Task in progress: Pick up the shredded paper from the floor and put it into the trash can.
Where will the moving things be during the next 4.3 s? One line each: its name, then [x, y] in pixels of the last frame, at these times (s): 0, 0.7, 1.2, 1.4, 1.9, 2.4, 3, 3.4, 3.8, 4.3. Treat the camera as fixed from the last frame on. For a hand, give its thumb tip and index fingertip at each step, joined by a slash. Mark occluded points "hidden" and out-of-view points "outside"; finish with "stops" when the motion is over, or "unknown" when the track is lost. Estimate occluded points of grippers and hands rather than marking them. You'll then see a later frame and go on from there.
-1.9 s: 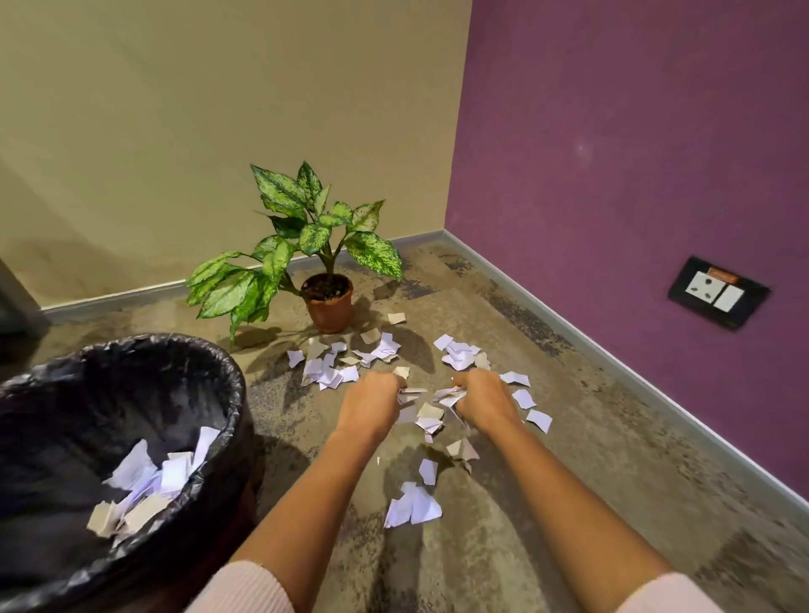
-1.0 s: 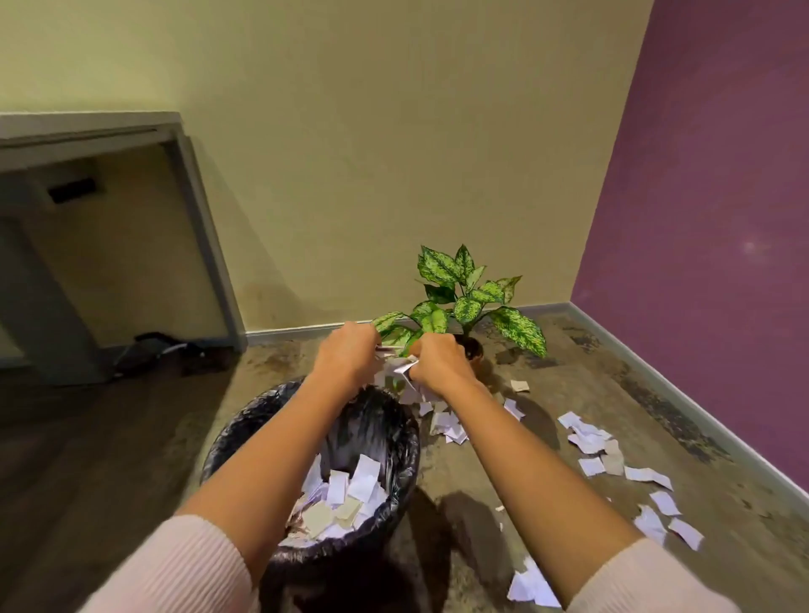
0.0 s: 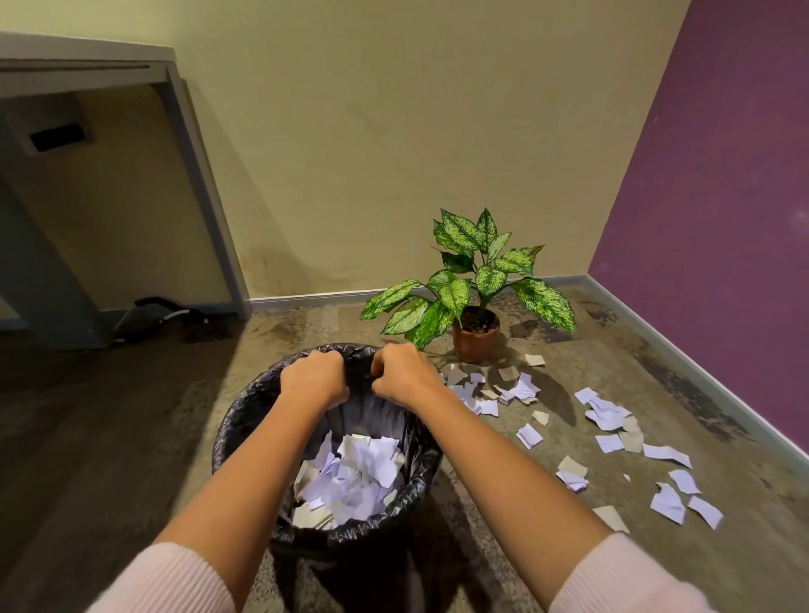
small bunch of white paper scraps: [549, 559] [549, 559] [549, 559] [549, 559] [537, 553] [532, 541] [568, 490] [572, 490] [554, 488] [498, 482]
small bunch of white and beige paper scraps: hidden hidden hidden hidden hidden [571, 555] [600, 516] [597, 514] [602, 515] [591, 515]
left hand: [340, 391]/[334, 374] [527, 393]/[501, 377] [570, 547]/[548, 511] [557, 563]/[539, 530] [540, 563]/[530, 534] [536, 553]/[534, 540] [579, 499]/[572, 482] [581, 495]/[573, 481] [549, 486]/[559, 479] [507, 489]/[508, 485]
right hand: [380, 385]/[378, 373] [525, 396]/[537, 389] [609, 521]/[601, 508] [586, 567]/[579, 526] [556, 571]/[540, 530] [585, 559]/[568, 550] [608, 525]/[588, 492] [601, 522]/[588, 491] [605, 529]/[597, 509] [596, 523]/[583, 520]

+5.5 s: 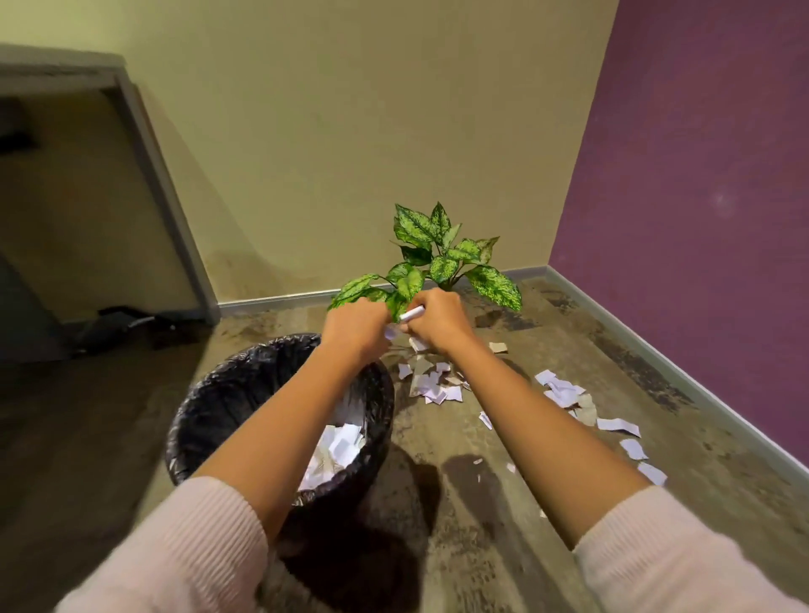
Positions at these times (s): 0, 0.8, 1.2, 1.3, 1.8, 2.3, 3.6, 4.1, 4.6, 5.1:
pinch of tiny paper bits: hidden hidden [543, 485] [543, 485] [543, 485] [549, 509] [515, 466] [532, 449] [450, 343] hidden
left hand: [373, 333]/[372, 330] [333, 366]/[327, 353] [453, 372]/[452, 368] [477, 399]/[476, 392] [481, 483]/[480, 477] [479, 481]/[476, 476] [474, 461]/[476, 453] [467, 441]/[476, 432] [405, 332]/[407, 329] [303, 370]/[290, 357]
right hand: [401, 331]/[403, 323] [376, 355]/[372, 352] [487, 390]/[477, 391] [512, 414]/[503, 416] [554, 509]/[543, 501] [548, 512]/[544, 509] [526, 473]/[512, 456] [535, 452]/[526, 447] [445, 341]/[437, 341] [334, 369]/[345, 368]

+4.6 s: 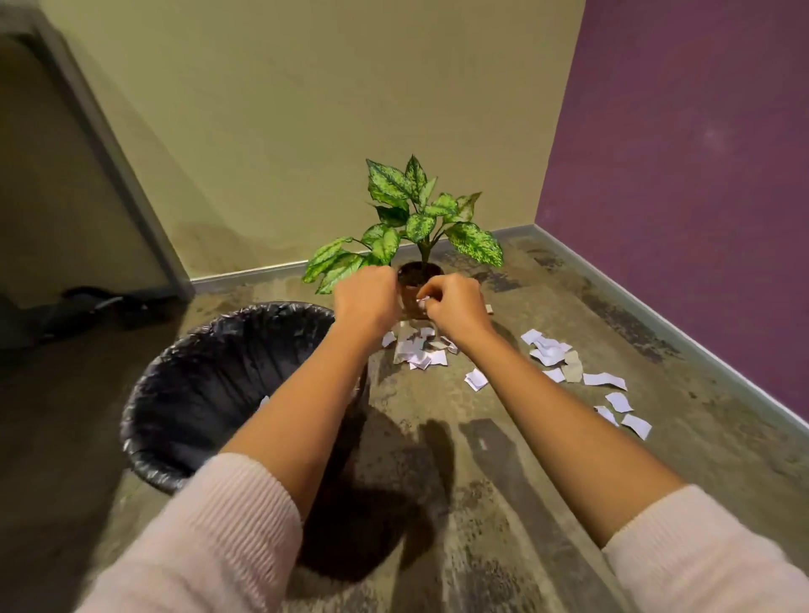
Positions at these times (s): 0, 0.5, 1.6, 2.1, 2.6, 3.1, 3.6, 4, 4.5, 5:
left hand: [376, 294]/[379, 290] [268, 339]/[254, 327] [461, 454]/[463, 453] [450, 446]/[452, 445] [462, 436]/[462, 435] [456, 436]/[452, 433] [449, 372]/[452, 366] [344, 309]/[348, 303] [259, 341]/[259, 333] [425, 331]/[420, 327]
right hand: [419, 300]/[412, 301] [299, 335]/[312, 334] [528, 459]/[516, 462] [511, 467]/[500, 464] [503, 461]/[498, 452] [503, 451]/[499, 453] [479, 386]/[480, 391] [389, 311]/[389, 315] [324, 336]/[320, 335] [475, 348]/[470, 348]

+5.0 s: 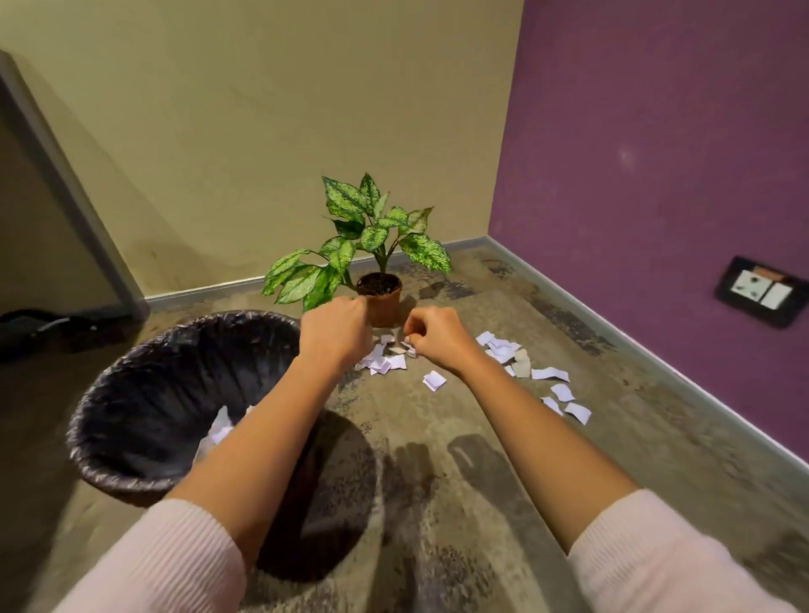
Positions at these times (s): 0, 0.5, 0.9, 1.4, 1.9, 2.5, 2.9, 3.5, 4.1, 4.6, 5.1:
pile of white and beige paper scraps: [383, 358] [383, 358] [383, 358] [383, 358] [383, 358] [383, 358] [384, 345] [447, 344] [455, 357] [463, 383] [460, 383]
pile of mostly white paper scraps: [504, 351] [504, 351] [504, 351] [504, 351] [504, 351] [504, 351] [499, 351] [478, 357] [470, 369] [475, 384] [492, 389]
left hand: [369, 327]/[365, 324] [464, 416]/[454, 388] [453, 414]/[434, 384] [442, 388]/[435, 372] [478, 411]/[466, 368] [450, 385]/[414, 339] [421, 371]/[382, 337] [465, 377]/[441, 335] [469, 392]/[460, 358] [460, 395]/[463, 372] [454, 391]/[459, 390]
right hand: [417, 341]/[413, 342] [533, 419]/[538, 399] [537, 435]/[565, 397] [525, 402]/[532, 392] [520, 402]/[532, 381] [509, 375]/[533, 359] [489, 373]/[509, 349] [470, 345]/[484, 340] [462, 381]/[460, 355] [475, 397]/[466, 373] [494, 392]/[496, 390]

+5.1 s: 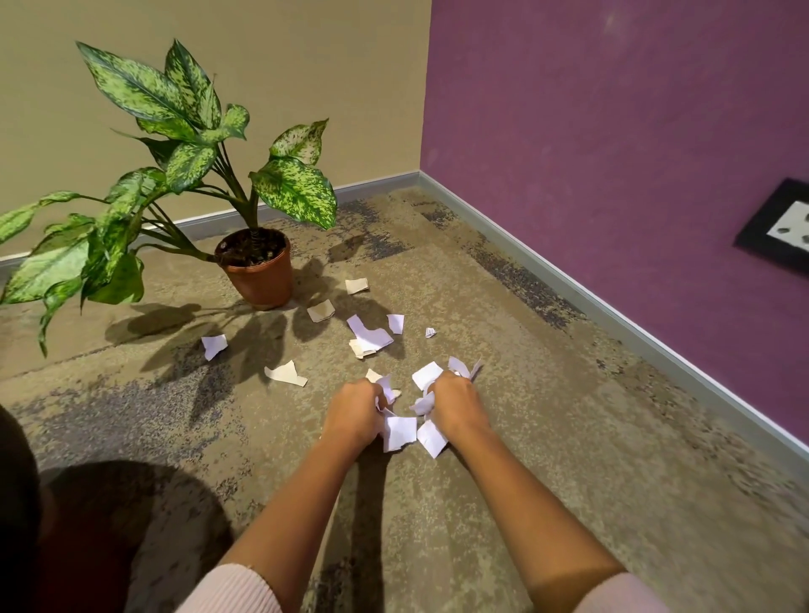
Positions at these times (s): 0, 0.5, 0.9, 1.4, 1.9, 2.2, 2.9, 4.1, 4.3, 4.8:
pile of white and beige paper scraps: [382, 396] [343, 374] [212, 265] outside outside outside hidden hidden hidden hidden
pile of mostly white paper scraps: [430, 394] [427, 372] [317, 274] outside outside outside hidden hidden hidden hidden
few torn paper scraps: hidden [335, 442] [335, 442] [335, 442] [335, 442] [335, 442] [335, 442] [361, 398] [378, 375] [380, 380]
few white paper scraps: hidden hidden hidden [435, 400] [435, 400] [435, 400] [435, 400] [432, 374] [433, 375] [422, 374]
left hand: [373, 409]/[382, 405] [334, 379]/[349, 377] [208, 277]/[223, 271] outside outside outside [308, 464]/[306, 415] [363, 400]/[368, 384] [378, 385]/[384, 361] [378, 396]/[390, 371]
right hand: [432, 403]/[435, 398] [439, 377]/[412, 366] [322, 275]/[290, 263] outside outside outside [385, 462]/[388, 406] [452, 372]/[443, 365] [454, 359]/[445, 351] [412, 393]/[416, 360]

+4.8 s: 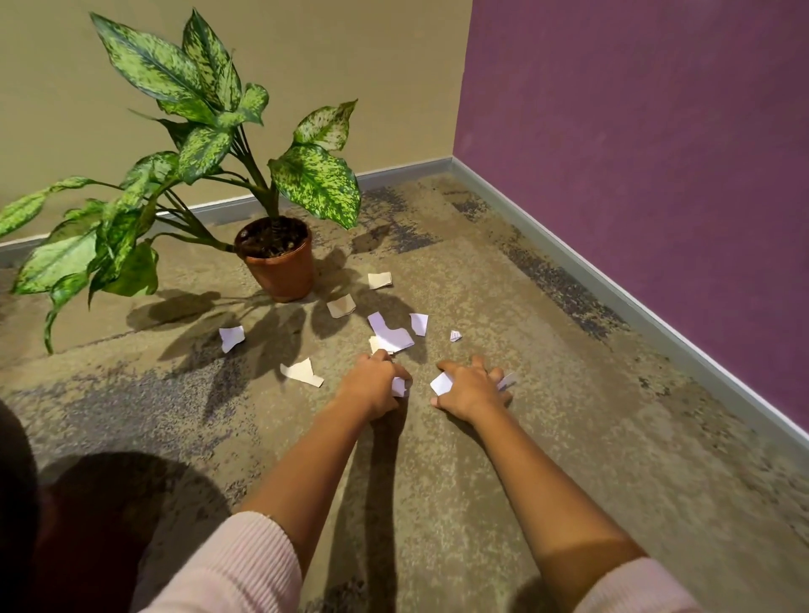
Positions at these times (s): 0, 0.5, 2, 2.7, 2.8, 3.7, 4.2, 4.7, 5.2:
few torn paper scraps: [398, 386] [394, 392] [432, 398] [409, 388] [408, 382] outside outside hidden hidden
few white paper scraps: [444, 383] [446, 385] [445, 384] [481, 331] [479, 326] outside outside hidden hidden
left hand: [395, 402]/[409, 375] [381, 391]/[385, 387] [423, 402]/[423, 393] [394, 387]/[394, 391] [386, 381]/[390, 385] outside outside outside [244, 379]/[238, 337]
right hand: [431, 401]/[437, 366] [467, 390]/[457, 380] [457, 389]/[445, 379] [477, 336]/[473, 334] [476, 333]/[470, 330] outside outside outside [334, 372]/[322, 323]

